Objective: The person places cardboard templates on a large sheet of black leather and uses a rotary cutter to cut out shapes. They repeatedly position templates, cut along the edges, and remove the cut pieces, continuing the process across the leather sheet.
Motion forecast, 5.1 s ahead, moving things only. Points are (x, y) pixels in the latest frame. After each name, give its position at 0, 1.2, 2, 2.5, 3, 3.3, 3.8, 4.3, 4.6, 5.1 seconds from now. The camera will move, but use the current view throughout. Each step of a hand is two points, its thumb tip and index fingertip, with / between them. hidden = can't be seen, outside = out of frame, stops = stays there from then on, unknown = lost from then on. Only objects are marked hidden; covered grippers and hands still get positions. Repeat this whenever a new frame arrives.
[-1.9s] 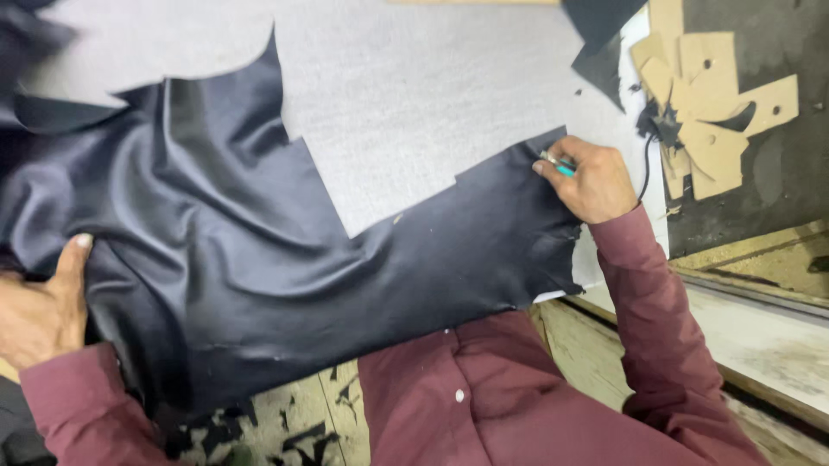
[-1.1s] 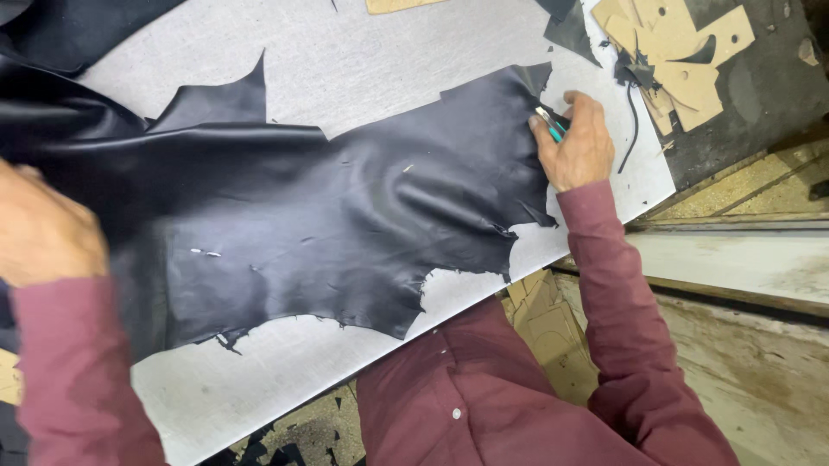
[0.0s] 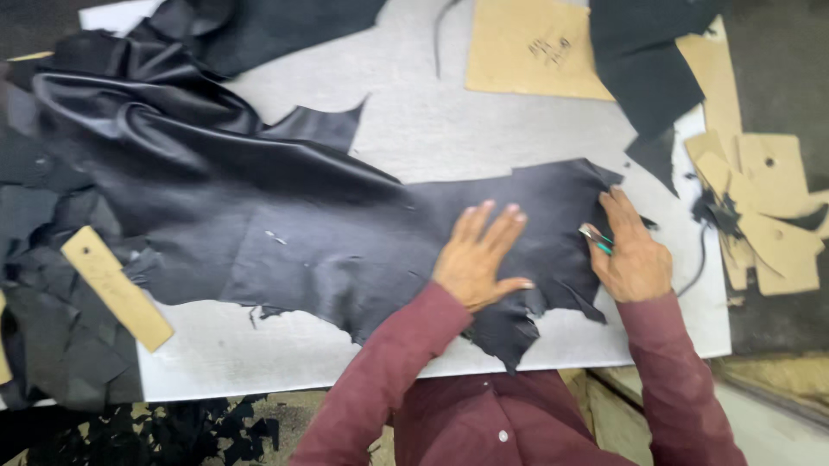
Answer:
large black leather sheet: (304, 227) (314, 214) (321, 215) stops
teal-handled cutting knife: (598, 241) (606, 176) (678, 176) (729, 87) (828, 89) outside (726, 247) (600, 327) (535, 369) (584, 299)
wide tapered cardboard template with writing: (551, 49) (551, 49) (551, 49) (571, 70) (721, 69) (747, 90) (667, 102) (540, 194) (497, 225) (453, 237)
dark leather panel with orange marking: (644, 58) (644, 58) (644, 58) (644, 58) (599, 54) (566, 63) (518, 76) stops
left hand: (529, 286)/(516, 214) (446, 277)/(410, 215) (594, 277)/(569, 197) (601, 272)/(591, 205) (459, 266)/(420, 210) (467, 325)/(421, 262) (458, 346)/(419, 287) (492, 340)/(465, 282) (468, 322)/(457, 286) (377, 237)/(365, 218)
right hand: (591, 234)/(602, 198) (580, 180)/(612, 167) (668, 165)/(688, 154) (695, 83)/(692, 83) (824, 79)/outside (809, 122)/outside (786, 152)/(820, 128) unknown

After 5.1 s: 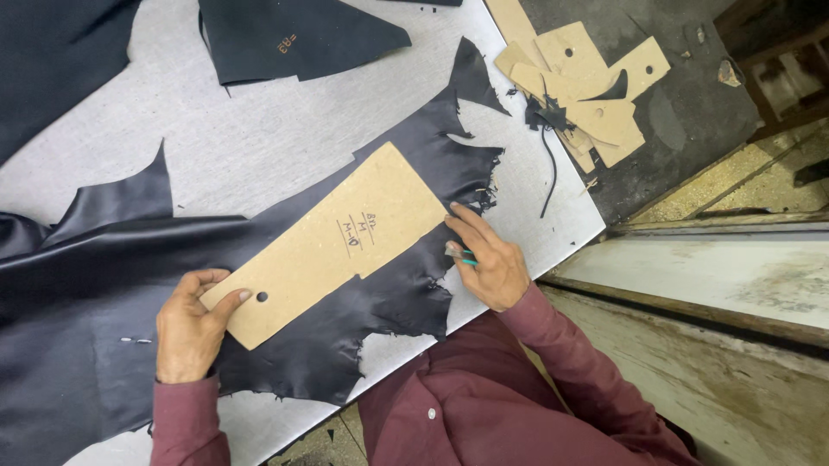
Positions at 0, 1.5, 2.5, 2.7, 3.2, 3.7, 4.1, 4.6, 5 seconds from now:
teal-handled cutting knife: (464, 258) (499, 244) (494, 233) (494, 236) (492, 243) (486, 239) stops
wide tapered cardboard template with writing: (330, 243) (362, 219) (356, 215) (359, 212) (349, 222) (359, 210) (359, 211) (348, 216) (348, 216)
left hand: (245, 294)/(223, 278) (430, 220)/(413, 180) (418, 234)/(397, 191) (323, 296)/(290, 270) (289, 307)/(260, 282) (292, 303)/(269, 277) stops
right hand: (451, 250)/(447, 220) (480, 242)/(498, 235) (490, 229)/(482, 195) (489, 229)/(480, 196) (486, 236)/(475, 206) (482, 228)/(476, 196) (477, 226)/(474, 195) (473, 225)/(468, 197) (474, 223)/(467, 194)

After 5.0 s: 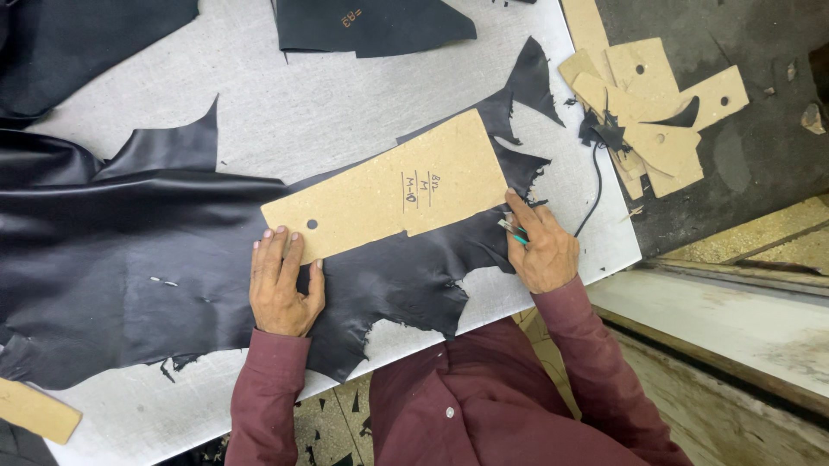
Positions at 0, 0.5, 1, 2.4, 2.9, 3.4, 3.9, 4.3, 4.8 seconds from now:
teal-handled cutting knife: (516, 234) (528, 184) (484, 118) (275, 210) (506, 121) (590, 143) (293, 243) (306, 241) (315, 277)
left hand: (315, 262)/(300, 237) (421, 233)/(403, 200) (476, 203)/(460, 136) (438, 265)/(361, 220) (444, 274)/(366, 213) (432, 277)/(359, 211) (336, 187)/(378, 155) (342, 198)/(399, 162) (336, 215)/(396, 164)
right hand: (511, 221)/(511, 191) (524, 188)/(528, 167) (492, 152)/(490, 116) (306, 210)/(279, 200) (446, 153)/(424, 141) (567, 138)/(570, 126) (297, 255)/(292, 234) (301, 261)/(296, 240) (340, 313)/(319, 274)

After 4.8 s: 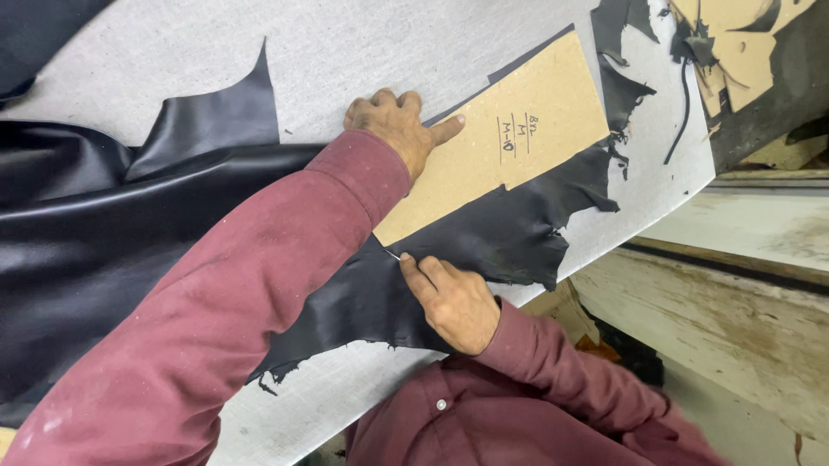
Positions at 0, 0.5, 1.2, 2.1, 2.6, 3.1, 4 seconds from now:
teal-handled cutting knife: (395, 256) (558, 167) (604, 150) (595, 191) (769, 99) (592, 70) outside
wide tapered cardboard template with writing: (486, 142) (486, 142) (486, 142) (486, 142) (486, 142) (467, 118) outside
dark leather panel with orange marking: outside outside outside outside outside outside (632, 1)
left hand: (397, 186)/(457, 121) (381, 196)/(440, 130) (386, 187)/(444, 130) (386, 167)/(437, 140) (367, 176)/(421, 147) (418, 199)/(403, 120) (434, 108)/(485, 28)
right hand: (427, 290)/(402, 253) (488, 208)/(469, 193) (538, 191)/(520, 174) (534, 218)/(517, 197) (678, 129)/(665, 115) (573, 66)/(596, 18) outside

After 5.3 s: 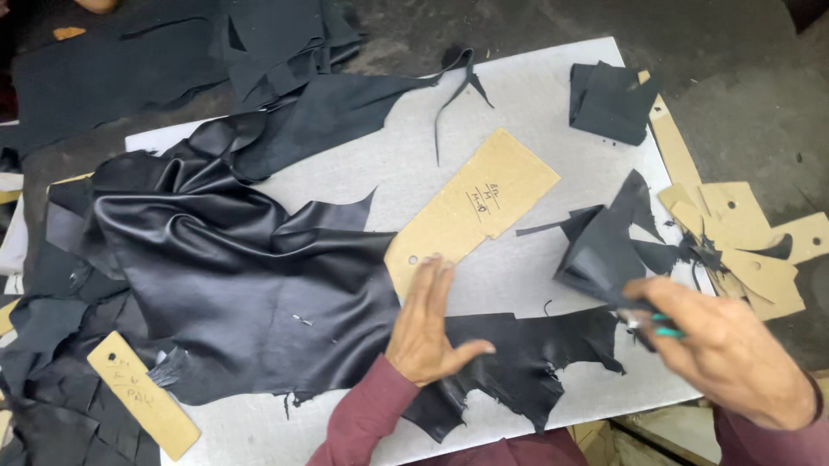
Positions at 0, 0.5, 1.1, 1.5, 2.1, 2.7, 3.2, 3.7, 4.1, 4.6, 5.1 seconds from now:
large black leather sheet: (285, 285) (285, 285) (285, 285) (285, 285) (285, 285) (285, 285) (285, 285) (285, 285) (285, 285) (336, 278) (344, 278)
teal-handled cutting knife: (658, 324) (538, 215) (412, 162) (476, 380) outside outside outside outside (599, 335) (625, 294) (606, 266)
wide tapered cardboard template with writing: (473, 214) (434, 200) (434, 200) (434, 200) (519, 228) outside outside hidden hidden hidden hidden
dark leather panel with orange marking: (602, 252) (434, 250) (228, 18) (265, 42) hidden hidden hidden hidden hidden hidden hidden
tapered black leather panel: (583, 239) (451, 191) (232, 23) (268, 47) hidden hidden hidden hidden hidden hidden hidden
left hand: (492, 347)/(444, 262) (392, 312)/(393, 298) (227, 46)/(199, 23) (357, 254)/(349, 227) (481, 244)/(464, 228) outside outside outside (374, 419)/(374, 403) (431, 379)/(405, 319) (556, 371)/(527, 292)
right hand: (645, 328)/(635, 296) (493, 204)/(494, 172) (387, 140)/(391, 125) (462, 369)/(467, 344) outside/(580, 441) outside outside outside (581, 329)/(612, 322) (613, 285)/(628, 288) (600, 262)/(609, 251)

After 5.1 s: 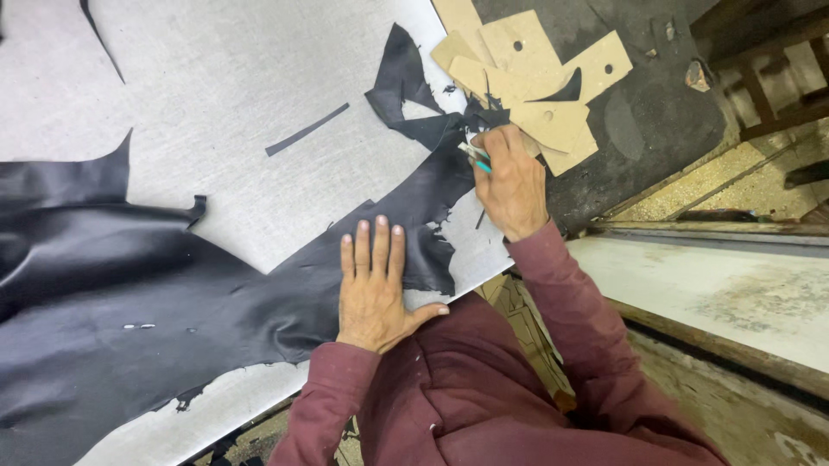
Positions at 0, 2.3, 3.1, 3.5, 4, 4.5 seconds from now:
large black leather sheet: (155, 291) (190, 282) stops
teal-handled cutting knife: (478, 159) hidden (453, 276) (507, 240) (540, 157) (530, 214)
long narrow cardboard template: (460, 19) hidden (355, 282) (353, 288) (362, 279) (357, 288)
left hand: (447, 306)/(393, 225) (333, 407)/(271, 377) (272, 380)/(258, 362) (249, 381)/(240, 376) (248, 382)/(241, 378) (236, 413)/(205, 398)

